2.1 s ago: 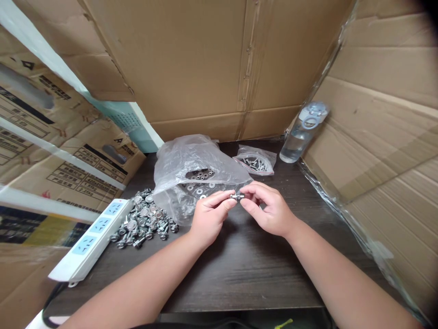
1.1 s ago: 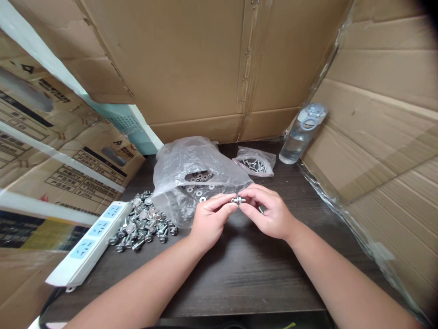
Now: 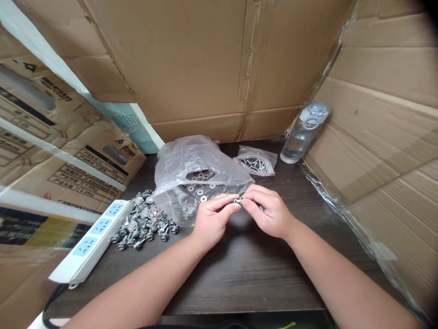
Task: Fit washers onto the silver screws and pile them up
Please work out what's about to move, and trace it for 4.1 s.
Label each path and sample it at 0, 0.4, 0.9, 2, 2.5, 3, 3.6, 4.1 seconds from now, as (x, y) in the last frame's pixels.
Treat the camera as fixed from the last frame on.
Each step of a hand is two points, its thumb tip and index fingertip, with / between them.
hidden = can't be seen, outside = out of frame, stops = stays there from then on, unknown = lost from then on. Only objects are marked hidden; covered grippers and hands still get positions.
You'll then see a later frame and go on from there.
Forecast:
right hand: (244, 202)/(242, 206) (243, 205)/(239, 198) (244, 202)/(241, 203) (245, 205)/(239, 201) (244, 201)/(244, 208) (243, 205)/(242, 204) (244, 204)/(242, 203) (244, 202)/(248, 214)

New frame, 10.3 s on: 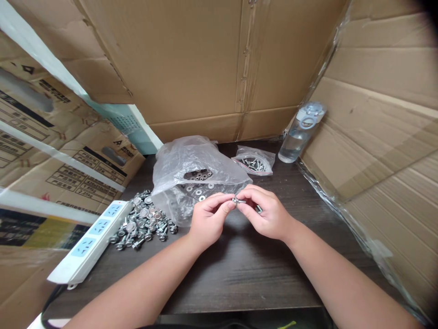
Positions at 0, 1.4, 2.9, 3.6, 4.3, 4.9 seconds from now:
left hand: (235, 203)/(238, 200) (234, 203)/(237, 198) (235, 205)/(240, 200) (238, 211)/(244, 204) (236, 207)/(241, 201) (245, 213)/(245, 201)
right hand: (240, 206)/(238, 204) (241, 207)/(237, 203) (240, 206)/(238, 206) (240, 205)/(244, 215) (239, 206)/(239, 212) (238, 210)/(241, 211)

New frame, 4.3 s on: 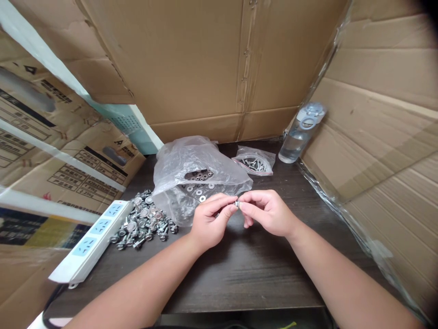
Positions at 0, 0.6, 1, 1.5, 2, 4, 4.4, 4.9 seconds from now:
silver screw with washer: (237, 204) (236, 208) (150, 244) hidden hidden hidden hidden hidden
silver screw: hidden hidden hidden hidden (267, 222) (227, 202) (221, 195) (220, 194)
left hand: (236, 207)/(242, 201) (245, 213)/(245, 201) (160, 242)/(158, 236) (147, 206)/(140, 204) (217, 255)/(216, 257) (216, 211)/(223, 203) (220, 195)/(223, 197) (218, 194)/(220, 192)
right hand: (239, 206)/(239, 212) (238, 210)/(241, 211) (237, 206)/(240, 212) (233, 207)/(236, 212) (266, 173)/(268, 183) (196, 200)/(205, 200) (221, 192)/(222, 190) (227, 201)/(222, 203)

